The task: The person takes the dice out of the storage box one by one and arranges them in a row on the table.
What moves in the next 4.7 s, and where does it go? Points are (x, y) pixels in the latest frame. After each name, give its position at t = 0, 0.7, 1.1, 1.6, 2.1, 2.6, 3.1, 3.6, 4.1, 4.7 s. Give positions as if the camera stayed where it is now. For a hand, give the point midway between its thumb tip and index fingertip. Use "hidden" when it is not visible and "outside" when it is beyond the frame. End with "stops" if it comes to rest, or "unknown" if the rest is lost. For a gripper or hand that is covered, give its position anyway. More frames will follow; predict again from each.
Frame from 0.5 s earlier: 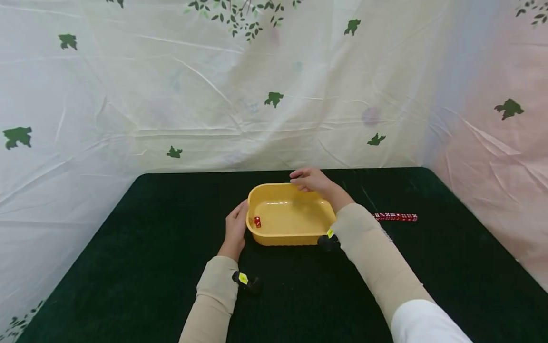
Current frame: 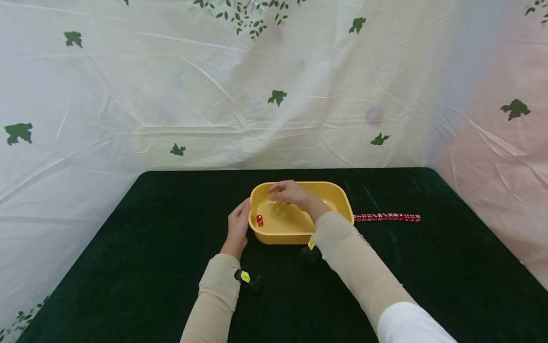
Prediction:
red die: (259, 218) (259, 218) (259, 219) (259, 219) (259, 217) (261, 212) (274, 200) (294, 183) (320, 173) (366, 164)
right hand: (269, 195) (260, 213) (261, 217) (260, 219) (260, 217) (262, 212) (274, 200) (295, 184) (320, 172) (366, 164)

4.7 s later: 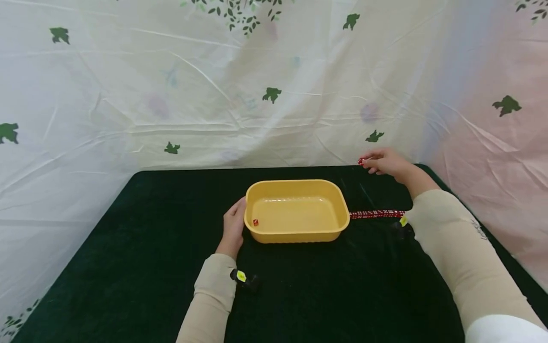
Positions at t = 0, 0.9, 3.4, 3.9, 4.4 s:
red die: (361, 161) (406, 188) hidden (420, 215) (420, 215)
right hand: (361, 161) (407, 186) unknown

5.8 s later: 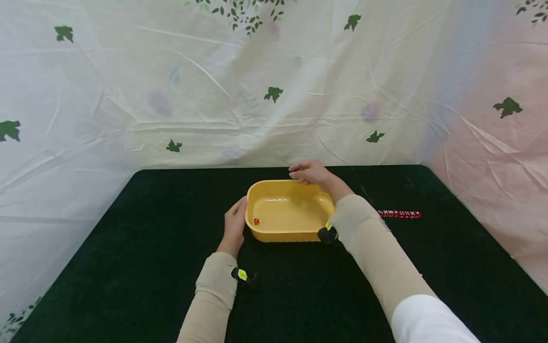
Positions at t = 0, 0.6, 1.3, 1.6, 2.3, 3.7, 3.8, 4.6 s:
red die: (256, 221) (256, 221) (256, 221) (256, 221) (258, 223) (259, 219) (259, 218) (280, 194)
right hand: (290, 173) (269, 192) (257, 211) (258, 215) (257, 222) (258, 220) (259, 219) (280, 195)

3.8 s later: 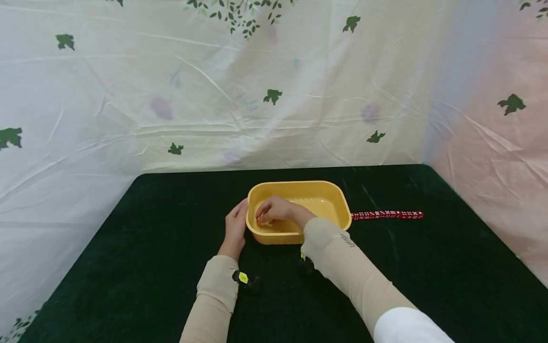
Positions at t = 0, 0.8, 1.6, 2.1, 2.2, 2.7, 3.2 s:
red die: (259, 218) (279, 194) (315, 170) (368, 158) (377, 159) (413, 174) (426, 194)
right hand: (258, 219) (279, 195) (316, 169) (367, 157) (376, 157) (415, 173) (424, 195)

